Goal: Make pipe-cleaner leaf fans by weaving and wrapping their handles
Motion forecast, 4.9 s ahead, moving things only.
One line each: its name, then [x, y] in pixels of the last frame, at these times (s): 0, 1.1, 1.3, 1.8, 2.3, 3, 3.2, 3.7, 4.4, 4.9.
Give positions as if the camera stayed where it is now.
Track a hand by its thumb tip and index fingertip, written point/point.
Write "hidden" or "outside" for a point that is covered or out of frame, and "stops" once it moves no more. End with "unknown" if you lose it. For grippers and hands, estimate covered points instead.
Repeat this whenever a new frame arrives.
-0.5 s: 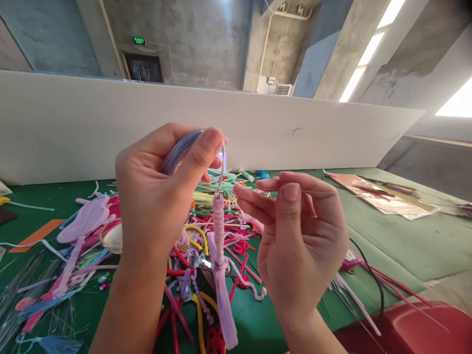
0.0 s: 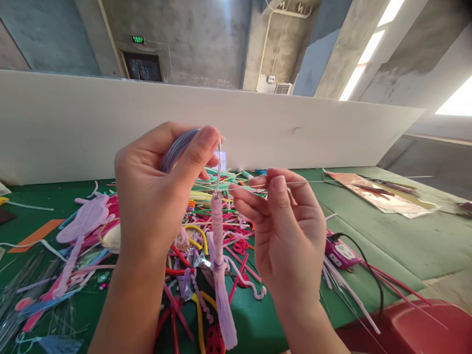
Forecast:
lilac pipe-cleaner leaf fan: [220, 273] [215, 277] [215, 279] [213, 276] [212, 274] [217, 277] [220, 276] [240, 278] [261, 267] [255, 277]
pale blue tassel with cord: [181, 147] [175, 146] [173, 144] [170, 146] [168, 144] [176, 145] [173, 145] [172, 143] [169, 158] [168, 158]
thin metal wire: [288, 183] [319, 153] [316, 235] hidden hidden hidden hidden hidden hidden hidden
left hand: [223, 130]/[218, 149] [217, 133]/[214, 147] [214, 132]/[213, 146] [215, 129]/[212, 149] [214, 126]/[212, 146] [214, 127]/[216, 148] [207, 129]/[211, 146] [215, 128]/[218, 144] [230, 149]/[226, 166] [214, 148]/[214, 159]
right hand: [276, 176]/[269, 179] [309, 185]/[299, 182] [316, 221]/[319, 228] [210, 200]/[204, 200] [220, 207]/[222, 211] [255, 201]/[256, 198] [201, 222]/[209, 224] [217, 227]/[207, 231] [242, 241]/[227, 220] [230, 237]/[216, 232]

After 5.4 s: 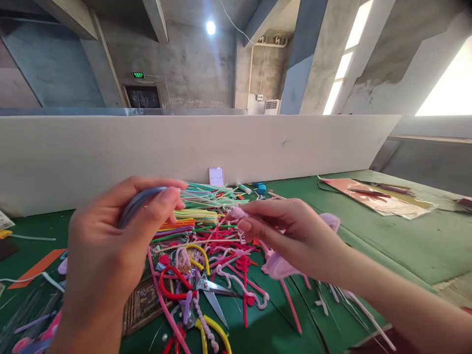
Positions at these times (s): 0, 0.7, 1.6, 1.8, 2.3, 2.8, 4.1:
lilac pipe-cleaner leaf fan: [284, 261] [339, 219] [311, 187] [278, 163] [216, 152] [219, 154] [152, 159]
pale blue tassel with cord: [140, 203] [219, 294] [215, 288] [199, 288] [199, 275] [196, 273] [193, 303]
left hand: [176, 188]/[178, 188] [235, 302]/[229, 274] [233, 272]/[232, 276] [224, 264]/[226, 272] [221, 256]/[220, 254] [217, 256]/[212, 255] [171, 178]/[173, 184]
right hand: [236, 224]/[231, 237] [260, 256]/[257, 280] [259, 246]/[255, 258] [254, 218]/[250, 236] [223, 212]/[240, 226] [222, 213]/[241, 227] [236, 223]/[221, 227]

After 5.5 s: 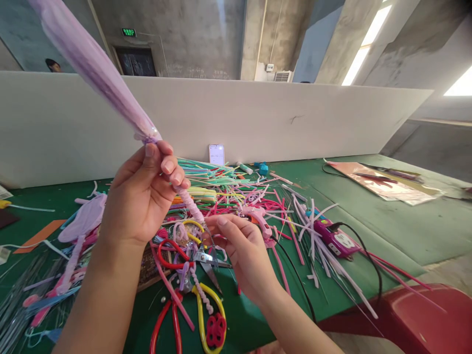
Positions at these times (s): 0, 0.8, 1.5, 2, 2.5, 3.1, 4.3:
lilac pipe-cleaner leaf fan: [129, 108] [134, 101] [116, 97] [120, 100] [126, 112] [133, 116] [131, 110]
left hand: [152, 146]/[170, 151] [176, 143]/[183, 148] [174, 144]/[176, 146] [167, 139]/[168, 146] [164, 141]/[166, 149] [170, 141]/[170, 149] [173, 144]/[172, 151]
right hand: [217, 217]/[206, 224] [216, 235]/[204, 224] [222, 232]/[218, 237] [222, 228]/[235, 239] [219, 228]/[219, 244] [196, 239]/[194, 236] [197, 244]/[197, 239]

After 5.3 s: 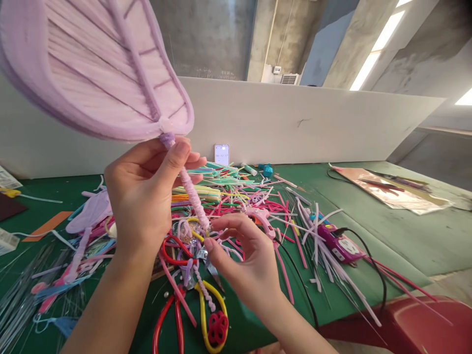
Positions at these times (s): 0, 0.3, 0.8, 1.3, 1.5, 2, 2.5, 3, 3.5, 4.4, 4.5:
lilac pipe-cleaner leaf fan: [151, 98] [150, 97] [149, 95] [144, 92] [142, 92] [138, 92] [132, 93] [134, 102] [141, 108] stops
pale blue tassel with cord: [204, 260] [203, 257] [202, 257] [202, 258] [202, 257] [202, 258] [201, 258] [200, 259] [195, 261] stops
left hand: [191, 143]/[189, 145] [191, 142]/[190, 144] [194, 142]/[190, 144] [190, 140]/[188, 145] [188, 140]/[188, 145] [184, 137]/[185, 142] [179, 133]/[181, 142] [180, 134]/[182, 144] [186, 138]/[181, 151] stops
right hand: [206, 242]/[212, 229] [209, 235]/[211, 236] [208, 234]/[210, 233] [209, 233]/[210, 233] [210, 230]/[210, 234] [212, 230]/[210, 236] [222, 226]/[220, 230] [218, 237]/[208, 235] [206, 234]/[210, 230] [209, 237]/[209, 234] [211, 235]/[209, 235]

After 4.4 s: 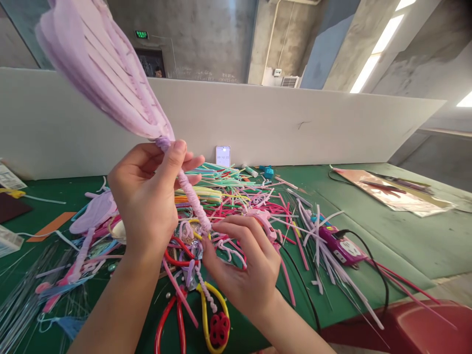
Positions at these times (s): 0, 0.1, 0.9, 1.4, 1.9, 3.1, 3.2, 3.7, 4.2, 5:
lilac pipe-cleaner leaf fan: [146, 110] [146, 110] [142, 100] [140, 97] [140, 103] [147, 102] [149, 102] [156, 107] [152, 108] [160, 106]
pale blue tassel with cord: [198, 258] [198, 257] [206, 260] [206, 260] [207, 260] [207, 262] [206, 260] [205, 262] [192, 266] [204, 267]
right hand: [211, 237]/[213, 234] [214, 235]/[212, 235] [209, 237]/[212, 240] [214, 237]/[211, 241] [216, 233]/[212, 241] [215, 235]/[209, 252] [213, 234]/[198, 254] [200, 241]/[203, 245] [209, 235]/[202, 239] [203, 237]/[198, 246]

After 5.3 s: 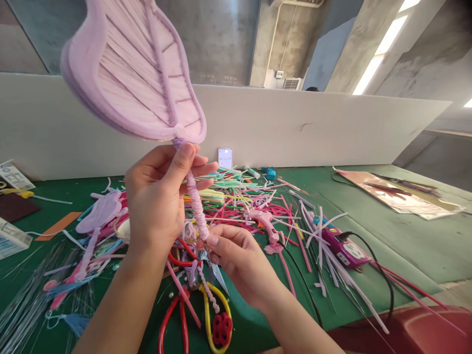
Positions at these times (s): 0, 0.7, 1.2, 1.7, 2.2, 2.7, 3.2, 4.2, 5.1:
lilac pipe-cleaner leaf fan: [170, 113] [169, 114] [160, 116] [154, 121] [178, 126] [233, 105] [259, 128] [159, 155] [175, 159]
pale blue tassel with cord: [211, 265] [211, 266] [209, 263] [199, 267] [200, 267] [203, 282] [209, 265] [199, 277] [199, 284]
left hand: [197, 143]/[196, 154] [195, 142]/[197, 152] [192, 143]/[191, 154] [182, 140]/[182, 151] [201, 148]/[198, 161] [205, 203]/[211, 199] [213, 235]/[209, 236] [189, 202]/[182, 198] [187, 198]/[190, 192]
right hand: [207, 237]/[205, 247] [209, 232]/[204, 247] [205, 234]/[206, 242] [200, 243]/[201, 230] [219, 213]/[208, 214] [210, 203]/[215, 201] [215, 204]/[226, 206] [257, 204]/[253, 203] [240, 239]/[235, 242]

